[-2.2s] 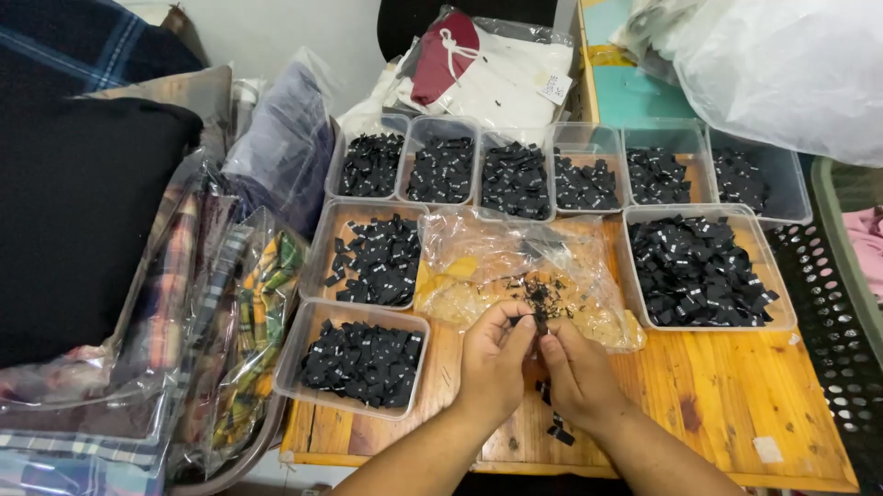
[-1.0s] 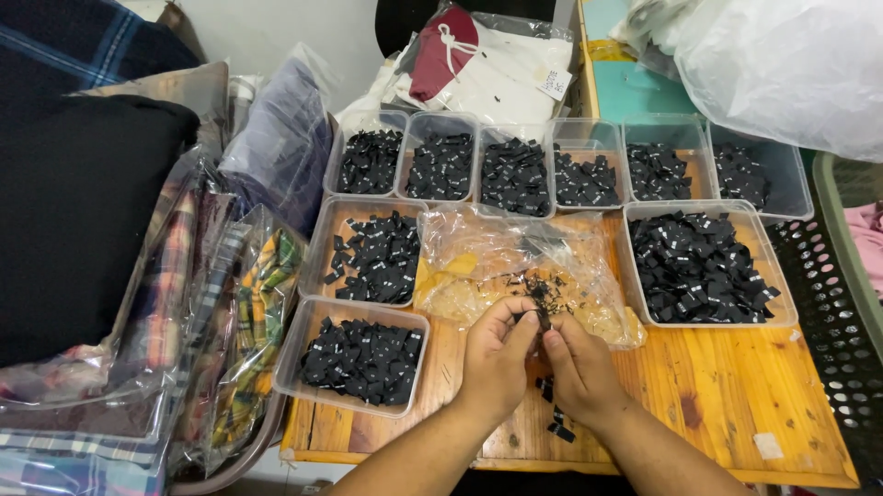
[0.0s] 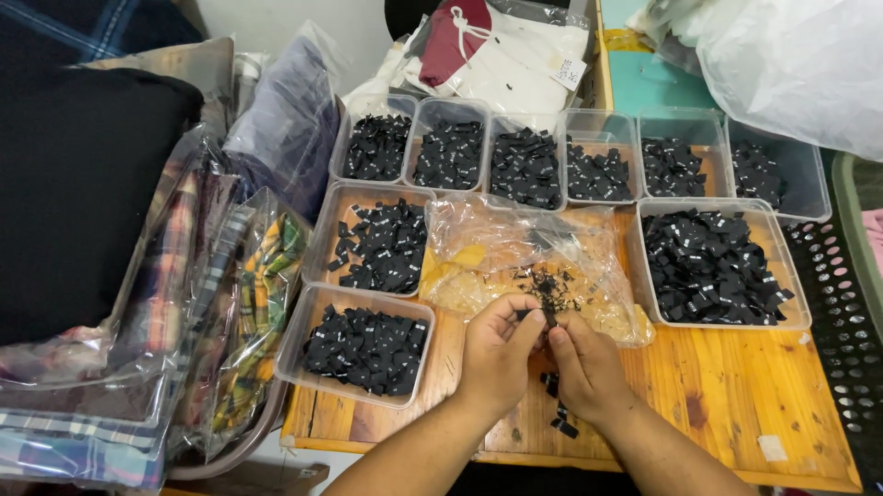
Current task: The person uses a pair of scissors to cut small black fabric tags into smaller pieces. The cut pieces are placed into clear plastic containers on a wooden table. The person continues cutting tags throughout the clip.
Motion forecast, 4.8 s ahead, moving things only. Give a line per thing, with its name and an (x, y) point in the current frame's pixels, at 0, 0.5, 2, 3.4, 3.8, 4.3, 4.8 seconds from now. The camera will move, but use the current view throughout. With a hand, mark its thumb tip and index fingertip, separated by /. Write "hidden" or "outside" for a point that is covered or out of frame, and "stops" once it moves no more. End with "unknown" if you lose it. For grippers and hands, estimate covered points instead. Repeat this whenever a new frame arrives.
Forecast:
small black thread scissors: (550, 317) (548, 315) (548, 315) (597, 311) (600, 311) (606, 306) (607, 307)
small black fabric tag: (528, 314) (526, 312) (527, 311) (558, 313) (553, 314) (540, 305) (556, 314)
left hand: (541, 315)/(546, 318) (538, 312)/(543, 315) (540, 309)/(541, 312) (556, 320)/(560, 312) (563, 325)/(561, 314) (542, 309)/(538, 303) (552, 322)/(545, 279)
right hand: (556, 331)/(543, 342) (554, 330)/(543, 343) (555, 329)/(543, 346) (574, 315)/(566, 314) (574, 312)/(567, 336) (583, 312)/(565, 308) (577, 313)/(566, 306)

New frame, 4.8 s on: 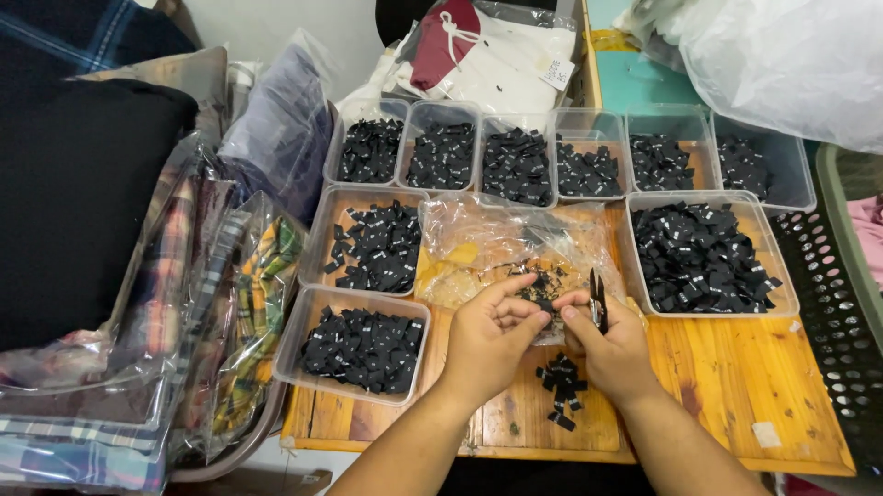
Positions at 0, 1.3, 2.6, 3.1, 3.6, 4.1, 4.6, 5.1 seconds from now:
small black thread scissors: (597, 300) (607, 294) (550, 310) stops
left hand: (544, 317)/(536, 274) (550, 309)/(551, 294) (538, 301)/(541, 294) (535, 302)/(541, 303) stops
right hand: (569, 307)/(558, 301) (575, 301)/(563, 293) (574, 309)/(547, 330) (551, 326)/(554, 352) (554, 323)/(547, 346) (554, 324)/(554, 349) stops

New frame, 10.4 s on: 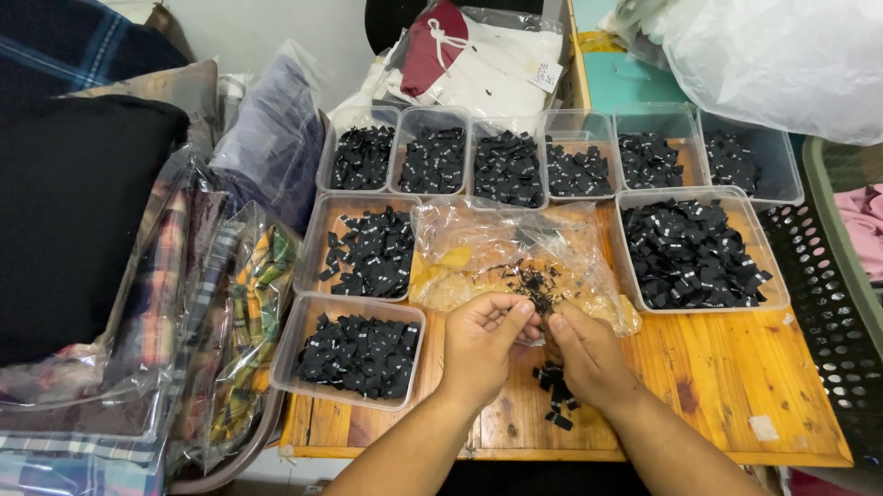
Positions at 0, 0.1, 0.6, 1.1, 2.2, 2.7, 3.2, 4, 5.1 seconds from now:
small black thread scissors: (545, 309) (544, 309) (551, 307) (601, 301) (592, 298) (591, 297) (585, 301) (592, 302) (615, 279)
small black fabric tag: (535, 302) (535, 302) (521, 287) (524, 289) (536, 303) (521, 327) (530, 335) (546, 313) (571, 281)
left hand: (530, 308)/(535, 304) (530, 307)/(535, 304) (509, 294)/(522, 284) (490, 296)/(526, 286) (535, 309)/(541, 303) (536, 327)/(547, 331) (548, 345)/(557, 349) (540, 316)/(546, 316) (501, 288)/(503, 267)
right hand: (552, 319)/(553, 348) (550, 321)/(548, 347) (574, 303)/(554, 328) (579, 306)/(570, 294) (573, 315)/(571, 329) (572, 315)/(584, 336) (564, 324)/(579, 345) (556, 310)/(552, 300) (589, 288)/(588, 286)

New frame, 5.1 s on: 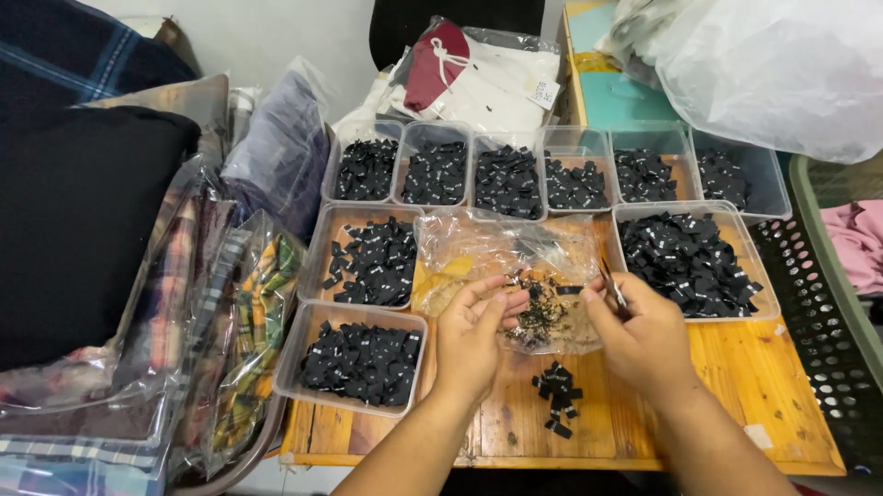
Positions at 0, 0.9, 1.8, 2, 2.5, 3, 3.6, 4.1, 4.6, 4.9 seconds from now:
small black thread scissors: (613, 288) (615, 175) (587, 360) (561, 346) (535, 339) (528, 318) (556, 317) (552, 314) (585, 316) (572, 314)
left hand: (502, 295)/(504, 275) (540, 327)/(543, 302) (521, 350)/(521, 343) (518, 366)/(518, 346) (498, 345)/(501, 342) (499, 346)/(500, 341) (500, 347)/(502, 342) (497, 348)/(502, 340) (536, 394)/(549, 373) (549, 394)/(558, 385)
right hand: (588, 297)/(587, 294) (612, 181)/(612, 177) (581, 367)/(579, 360) (562, 362)/(553, 343) (554, 348)/(553, 345) (545, 328)/(540, 321) (581, 336)/(579, 328) (564, 332)/(569, 337) (588, 317)/(577, 301) (579, 323)/(571, 305)

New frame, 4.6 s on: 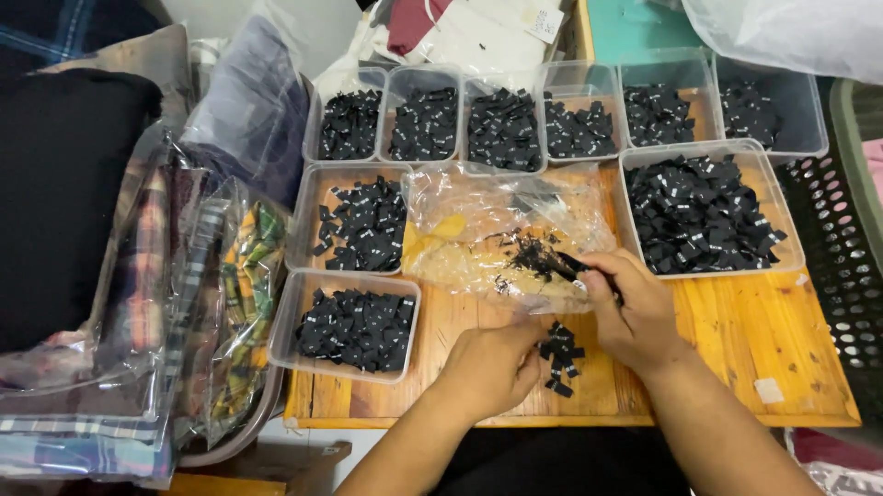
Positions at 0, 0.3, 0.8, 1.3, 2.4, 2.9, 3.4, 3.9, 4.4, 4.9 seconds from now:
small black thread scissors: (584, 273) (570, 271) (581, 265) (572, 273) (562, 284) (564, 284) (562, 273) (575, 247) (594, 242) (552, 290)
small black fabric tag: hidden hidden (551, 348) hidden (501, 253) (505, 254) (520, 260) (530, 257) (538, 257) (529, 262)
left hand: (533, 354)/(547, 332) (547, 354)/(557, 343) (547, 351)/(559, 350) (529, 283)/(536, 273) (505, 256)/(493, 254) (510, 261)/(505, 253) (517, 263)/(521, 257) (524, 270)/(527, 257) (513, 268)/(517, 252) (522, 268)/(528, 257)
right hand: (586, 274)/(575, 257) (578, 280)/(569, 261) (575, 274)/(574, 259) (560, 280)/(564, 272) (551, 291)/(548, 259) (556, 290)/(548, 247) (561, 279)/(555, 241) (548, 275)/(544, 263) (555, 254)/(554, 248) (527, 283)/(523, 274)

